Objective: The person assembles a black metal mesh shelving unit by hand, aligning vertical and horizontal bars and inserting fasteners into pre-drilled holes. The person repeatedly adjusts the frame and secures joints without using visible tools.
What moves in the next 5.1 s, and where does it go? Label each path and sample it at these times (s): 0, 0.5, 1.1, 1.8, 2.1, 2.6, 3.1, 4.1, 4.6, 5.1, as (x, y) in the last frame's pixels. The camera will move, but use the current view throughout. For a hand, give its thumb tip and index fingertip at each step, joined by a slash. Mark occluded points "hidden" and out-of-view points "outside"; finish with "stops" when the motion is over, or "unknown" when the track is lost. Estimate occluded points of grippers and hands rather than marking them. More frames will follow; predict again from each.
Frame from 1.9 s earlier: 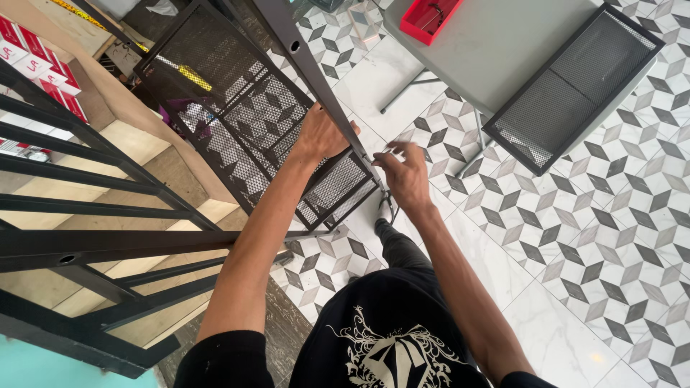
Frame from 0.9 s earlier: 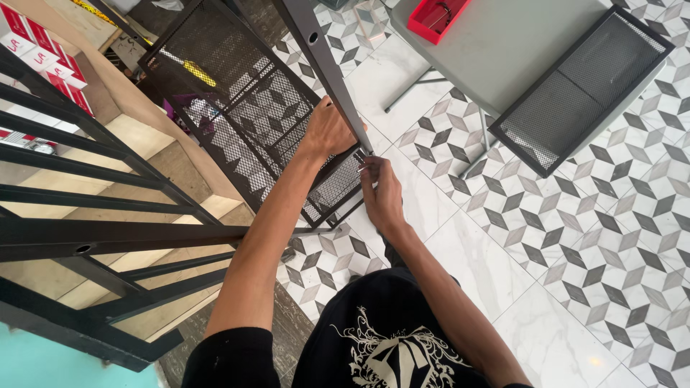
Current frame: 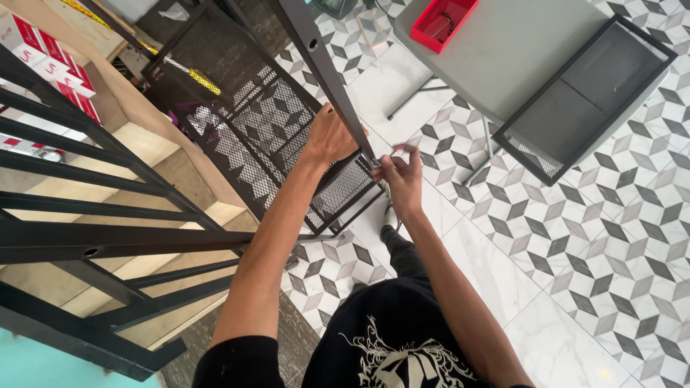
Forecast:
small silver hex key: (378, 163) (379, 167) (367, 170) (375, 157) (384, 152) (377, 164) (376, 164) (372, 159) (386, 152) (390, 146)
right hand: (388, 159)/(393, 154) (381, 167)/(383, 160) (376, 161)/(382, 164) (377, 170)/(375, 165) (383, 158)/(384, 162) (383, 159)/(384, 158) (378, 166)/(378, 165) (372, 168)/(371, 165) (384, 152)/(393, 143) (384, 157)/(383, 149)

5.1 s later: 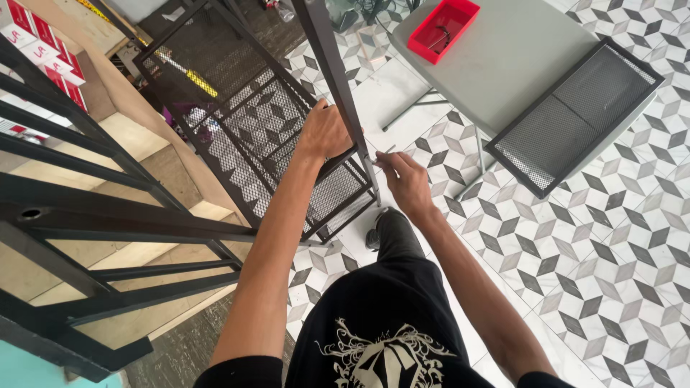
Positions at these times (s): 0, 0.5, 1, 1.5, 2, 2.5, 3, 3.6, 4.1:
black metal mesh shelving unit: (243, 97) (242, 99) (246, 100) (247, 101) (247, 91) (245, 98) (241, 105) (250, 111) (250, 111)
small silver hex key: (385, 153) (363, 168) (360, 170) (376, 171) (373, 157) (377, 158) (368, 154) (375, 165) (371, 172)
left hand: (355, 123)/(344, 133) (356, 126)/(345, 132) (356, 122)/(345, 130) (356, 127)/(343, 135) (351, 123)/(341, 129) (350, 126)/(337, 137) (350, 133)/(339, 141) (337, 173)/(333, 171) (363, 172)/(369, 171)
right hand: (379, 163)/(378, 155) (368, 160)/(363, 166) (360, 173)/(364, 163) (372, 163)/(372, 164) (374, 154)/(378, 153) (374, 165)/(375, 159) (370, 150)/(371, 154) (382, 169)/(385, 166) (378, 177)/(379, 176)

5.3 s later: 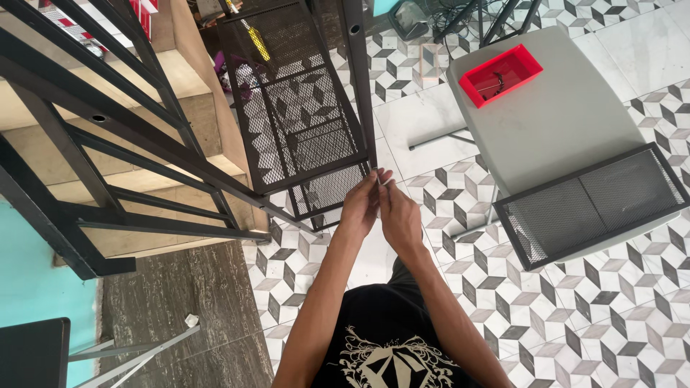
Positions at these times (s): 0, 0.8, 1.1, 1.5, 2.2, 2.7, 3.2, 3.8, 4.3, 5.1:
black metal mesh shelving unit: (293, 82) (293, 82) (293, 82) (293, 82) (293, 82) (293, 82) (293, 82) (286, 96) (296, 100) (300, 161)
left hand: (371, 174)/(382, 173) (375, 172)/(381, 175) (373, 173)/(380, 172) (374, 175)/(380, 175) (373, 174)/(379, 175) (372, 177)/(380, 173) (373, 180)/(378, 178) (365, 152)/(333, 155) (345, 185)/(323, 181) (233, 265)/(241, 295)
right hand: (383, 187)/(385, 195) (380, 194)/(387, 189) (378, 189)/(386, 193) (380, 195)/(392, 197) (374, 196)/(384, 197) (382, 185)/(374, 208) (385, 185)/(385, 207) (329, 110)/(320, 116) (325, 137)/(320, 138) (409, 97)/(420, 87)

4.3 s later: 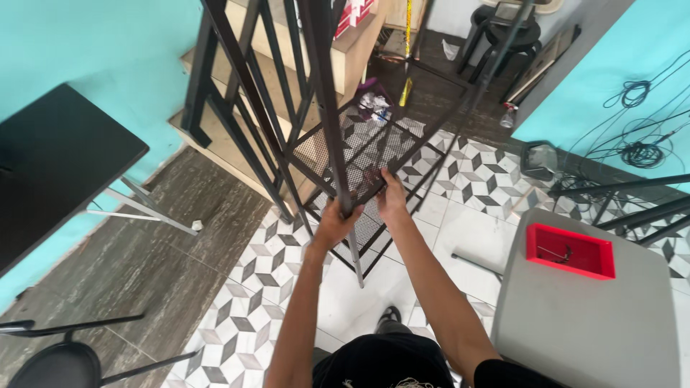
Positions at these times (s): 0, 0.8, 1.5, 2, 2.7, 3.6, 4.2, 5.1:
black metal mesh shelving unit: (377, 124) (347, 165) (370, 153) (351, 131) (342, 136) (178, 205) stops
small black screw: hidden hidden hidden hidden hidden hidden (448, 205) (399, 245)
left hand: (362, 208)/(352, 193) (251, 192)/(239, 216) (307, 173)/(285, 186) (405, 202)/(409, 204) (374, 210)/(390, 235) (394, 244)/(402, 251) (376, 231)/(388, 243) (365, 233)/(363, 218)
right hand: (384, 170)/(382, 169) (469, 195)/(488, 197) (487, 190)/(480, 201) (426, 221)/(429, 210) (387, 241)/(395, 220) (425, 233)/(423, 228) (443, 209)/(451, 209) (399, 251)/(400, 247)

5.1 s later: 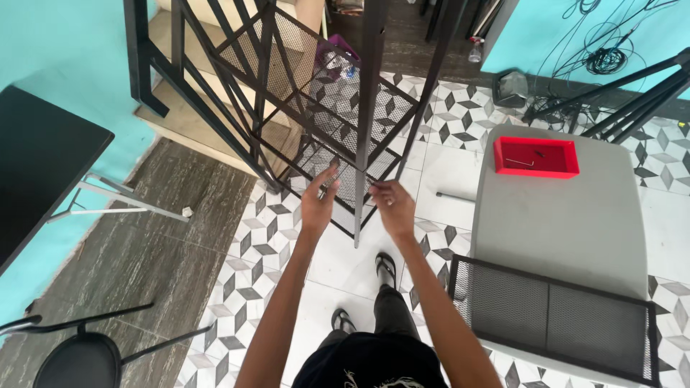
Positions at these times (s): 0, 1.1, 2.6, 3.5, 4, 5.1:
black metal mesh shelving unit: (313, 92) (312, 102) (299, 95) (300, 87) (297, 83) (292, 77)
left hand: (338, 184)/(333, 171) (366, 182)/(365, 170) (365, 184)/(365, 175) (365, 173)/(367, 182) (361, 173)/(364, 175) (348, 160)/(351, 168)

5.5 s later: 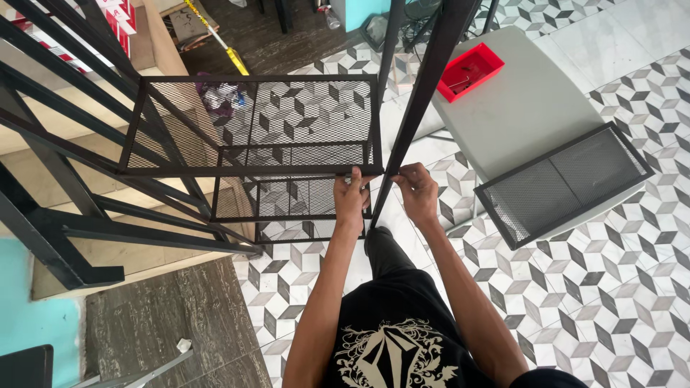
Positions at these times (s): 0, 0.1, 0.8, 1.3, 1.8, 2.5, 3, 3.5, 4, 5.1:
small black screw: (394, 176) (394, 177) (395, 176) (395, 175) (395, 175) (395, 173) (394, 164) (392, 160) hidden hidden
left hand: (356, 165)/(357, 168) (356, 164)/(359, 169) (354, 168)/(357, 170) (369, 170)/(357, 163) stops
right hand: (398, 177)/(401, 172) (398, 177)/(401, 173) (395, 179)/(402, 181) (397, 176)/(401, 172) (397, 175)/(399, 177) (396, 176)/(398, 174) (397, 175)/(396, 166) (394, 156)/(393, 170) (394, 158)/(396, 172) (396, 164)/(392, 171)

